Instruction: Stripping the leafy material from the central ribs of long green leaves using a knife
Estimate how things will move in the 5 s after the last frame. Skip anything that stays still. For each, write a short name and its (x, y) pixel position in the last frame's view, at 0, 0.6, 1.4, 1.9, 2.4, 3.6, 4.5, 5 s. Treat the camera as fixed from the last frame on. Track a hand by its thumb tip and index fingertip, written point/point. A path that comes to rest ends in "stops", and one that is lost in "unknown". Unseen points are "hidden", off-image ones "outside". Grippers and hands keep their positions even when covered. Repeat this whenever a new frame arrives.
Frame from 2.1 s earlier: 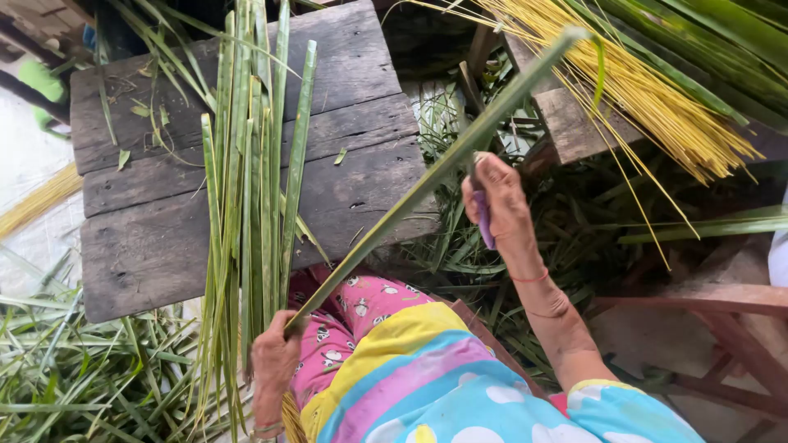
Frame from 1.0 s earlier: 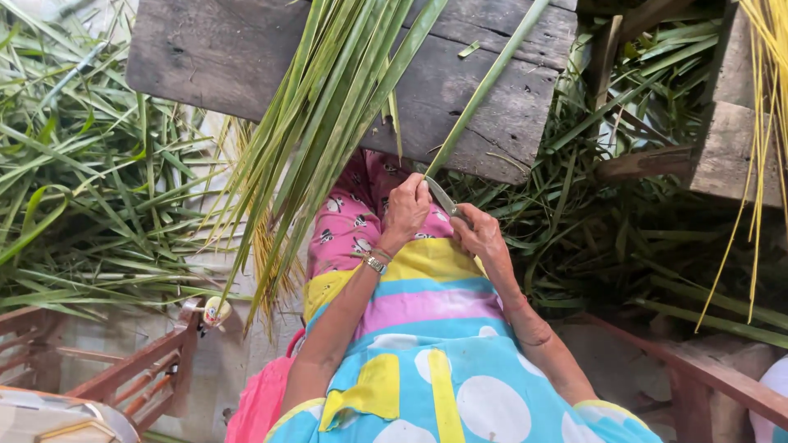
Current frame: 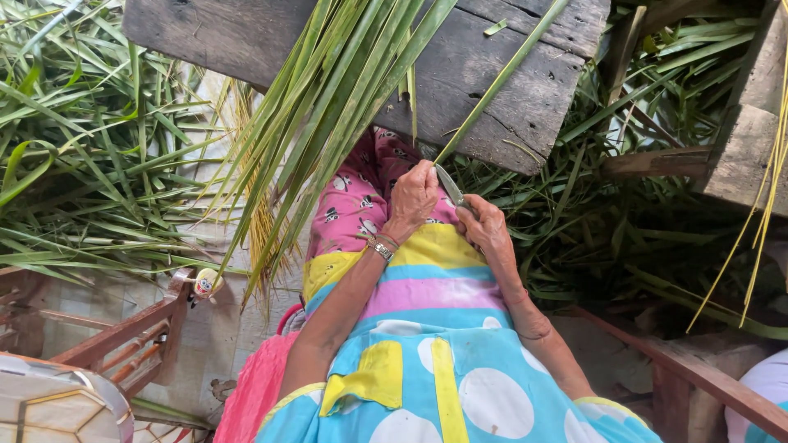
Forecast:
small knife with purple handle: (462, 203) (455, 193) (451, 133) (510, 95) (646, 88) (493, 214) (565, 187) (565, 202)
long palm leaf with central rib: (502, 74) (501, 71) (548, 8) (542, 54) (483, 110) (614, 48) (700, 48) (615, 6)
thin green leaf strip: hidden hidden hidden hidden hidden (485, 63) (530, 106) (539, 95)
left hand: (432, 170)/(433, 175) (427, 169)/(426, 171) (434, 160)/(429, 163) (374, 194)/(373, 195) (301, 211)/(299, 209) (475, 204)/(472, 197) (521, 231)/(516, 229) (469, 189)/(476, 184)
right hand: (458, 211)/(454, 206) (449, 202)/(445, 197) (453, 149)/(448, 142) (505, 104)/(503, 108) (638, 68)/(637, 71) (483, 182)/(489, 194) (551, 195)/(559, 216) (554, 205)/(558, 196)

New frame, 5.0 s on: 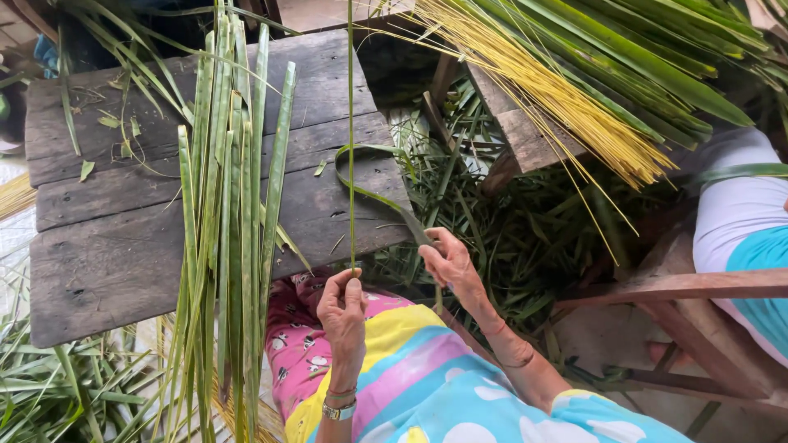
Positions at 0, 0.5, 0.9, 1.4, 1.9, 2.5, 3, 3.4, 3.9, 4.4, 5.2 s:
small knife with purple handle: (426, 242) (376, 278) (363, 297) (375, 271) (380, 264) (377, 271) (405, 268) (373, 283) (366, 285) (371, 283) (377, 282)
long palm leaf with central rib: (351, 129) (383, 141) (368, 172) (381, 196) (398, 180) (397, 187) (405, 191) (393, 182) (384, 186) (388, 194) (385, 217)
thin green leaf strip: (363, 191) (390, 206) stops
left hand: (355, 279)/(358, 272) (366, 286)/(369, 284) (348, 293)/(349, 285) (353, 295)/(355, 295) (350, 307)/(351, 308) (347, 309)/(349, 309) (342, 316)/(344, 314) (357, 292)/(359, 294) (349, 298)/(355, 301) (350, 304)/(354, 311) (354, 297)/(359, 299)
right hand: (420, 249)/(420, 241) (375, 287)/(364, 272) (357, 301)/(348, 283) (367, 271)/(363, 263) (374, 265)/(375, 262) (368, 268)/(369, 264) (387, 246)/(385, 237) (365, 283)/(359, 274) (360, 288)/(351, 278) (368, 284)/(360, 278) (373, 277)/(368, 267)

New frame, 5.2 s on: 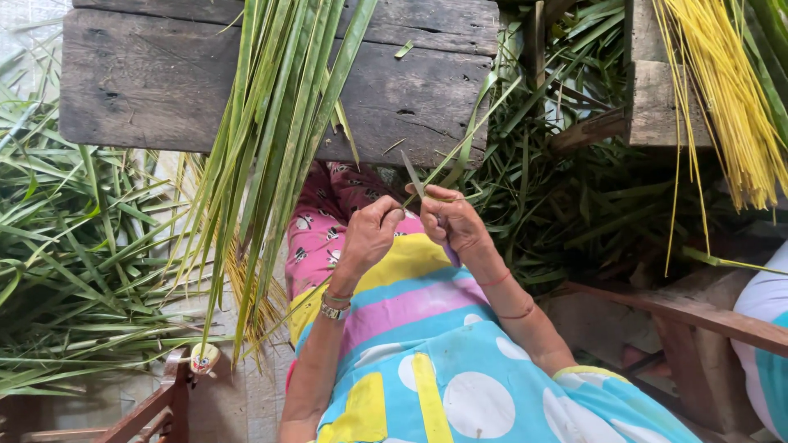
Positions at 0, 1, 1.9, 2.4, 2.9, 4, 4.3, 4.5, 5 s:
small knife with purple handle: (427, 204) (528, 148) (459, 190) (448, 180) (408, 235) (415, 229) (424, 204) (448, 185) (429, 206)
long palm leaf with central rib: (465, 138) (451, 151) (456, 170) (480, 117) (491, 107) (478, 98) (458, 99) (466, 112) (478, 102)
left hand: (401, 212)/(404, 215) (353, 246)/(358, 250) (384, 237)/(385, 242) (381, 224)/(391, 238) (388, 227)/(391, 230) (389, 230)/(394, 235) (389, 231)/(398, 233) (394, 239)/(402, 241) (403, 221)/(409, 226)
right hand: (424, 198)/(424, 185) (531, 128)/(526, 116) (451, 177)/(447, 170) (439, 162)/(432, 161) (402, 234)/(392, 217) (414, 229)/(401, 214) (421, 204)/(406, 193) (443, 173)/(432, 165) (426, 205)/(415, 197)

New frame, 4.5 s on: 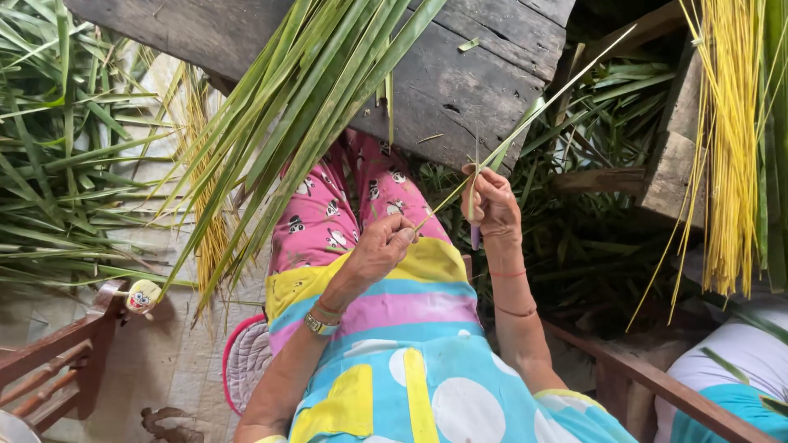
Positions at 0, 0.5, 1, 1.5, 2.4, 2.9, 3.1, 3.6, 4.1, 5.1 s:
small knife with purple handle: (475, 191) (452, 206) (490, 189) (469, 204) (556, 175) (518, 219) (440, 226) (502, 200) (450, 224) (527, 184)
long palm leaf with central rib: (522, 126) (537, 119) (500, 163) (500, 163) (465, 182) (496, 154) (525, 157) (514, 175) (514, 163) (475, 198)
left hand: (411, 228)/(418, 233) (424, 213)/(428, 220) (389, 235)/(390, 245) (429, 214)/(430, 223) (365, 237)/(367, 246) (413, 211)/(413, 218) (431, 212)/(429, 221) (401, 241)/(402, 252) (421, 228)/(425, 237) (362, 258)/(363, 273)
right hand: (474, 178)/(465, 166) (450, 204)/(440, 193) (491, 177)/(481, 164) (467, 201)/(456, 187) (557, 161)/(552, 156) (510, 214)/(507, 205) (435, 232)/(429, 200) (502, 192)/(494, 173) (446, 226)/(439, 216) (534, 170)/(524, 157)

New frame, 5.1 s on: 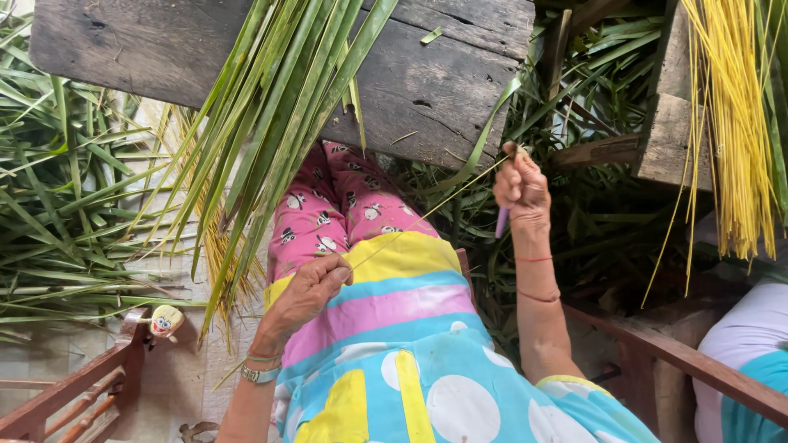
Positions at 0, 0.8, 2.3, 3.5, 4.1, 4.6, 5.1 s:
small knife with purple handle: (511, 172) (422, 216) (509, 177) (480, 187) (461, 206) (478, 187) (446, 204)
long palm leaf with central rib: (456, 194) (485, 142) (440, 179) (461, 178) (456, 145) (521, 133) (521, 132)
left hand: (347, 268)/(349, 283) (400, 219)/(406, 226) (370, 236)/(374, 246) (360, 250)/(364, 263) (385, 214)/(386, 225) (378, 233)/(385, 240) (402, 227)/(406, 234)
right hand: (517, 157)/(504, 145) (419, 223)/(409, 201) (508, 159)/(506, 157) (480, 173)/(465, 158) (454, 195)/(448, 181) (474, 174)/(466, 159) (444, 209)/(434, 195)

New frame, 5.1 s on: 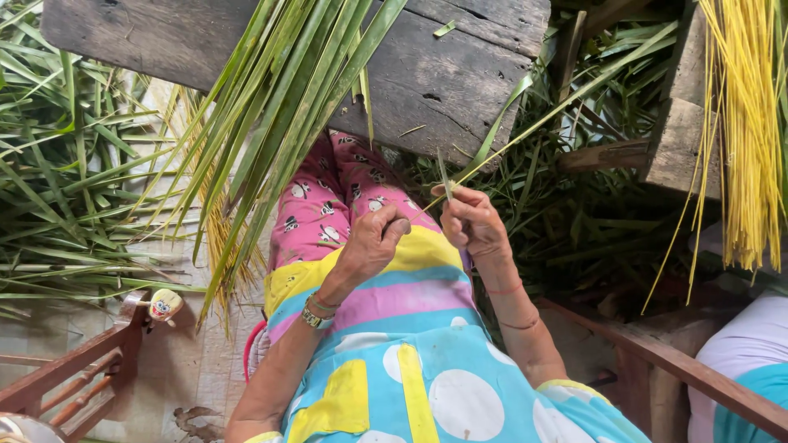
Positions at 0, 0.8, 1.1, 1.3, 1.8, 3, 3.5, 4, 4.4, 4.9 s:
small knife with purple handle: (451, 201) (479, 185) (480, 183) (514, 168) (466, 200) (434, 211) (463, 197) (523, 168) (429, 213) (465, 200)
long palm leaf with central rib: (529, 130) (506, 148) (502, 149) (502, 161) (549, 120) (549, 124) (525, 136) (511, 159) (550, 132) (531, 135)
left hand: (405, 222)/(409, 228) (389, 234)/(393, 246) (391, 235)/(395, 247) (378, 241)/(381, 254) (402, 219)/(406, 224) (417, 208)/(418, 212) (411, 220)/(408, 228) (382, 232)/(380, 236) (415, 210)/(414, 211) (404, 224)/(401, 231)
right hand: (448, 205)/(438, 191) (478, 180)/(467, 166) (479, 180)/(471, 164) (516, 158)/(505, 146) (458, 189)/(448, 178) (430, 210)/(423, 195) (460, 191)/(454, 179) (526, 155)/(512, 145) (424, 214)/(417, 197) (463, 193)/(451, 181)

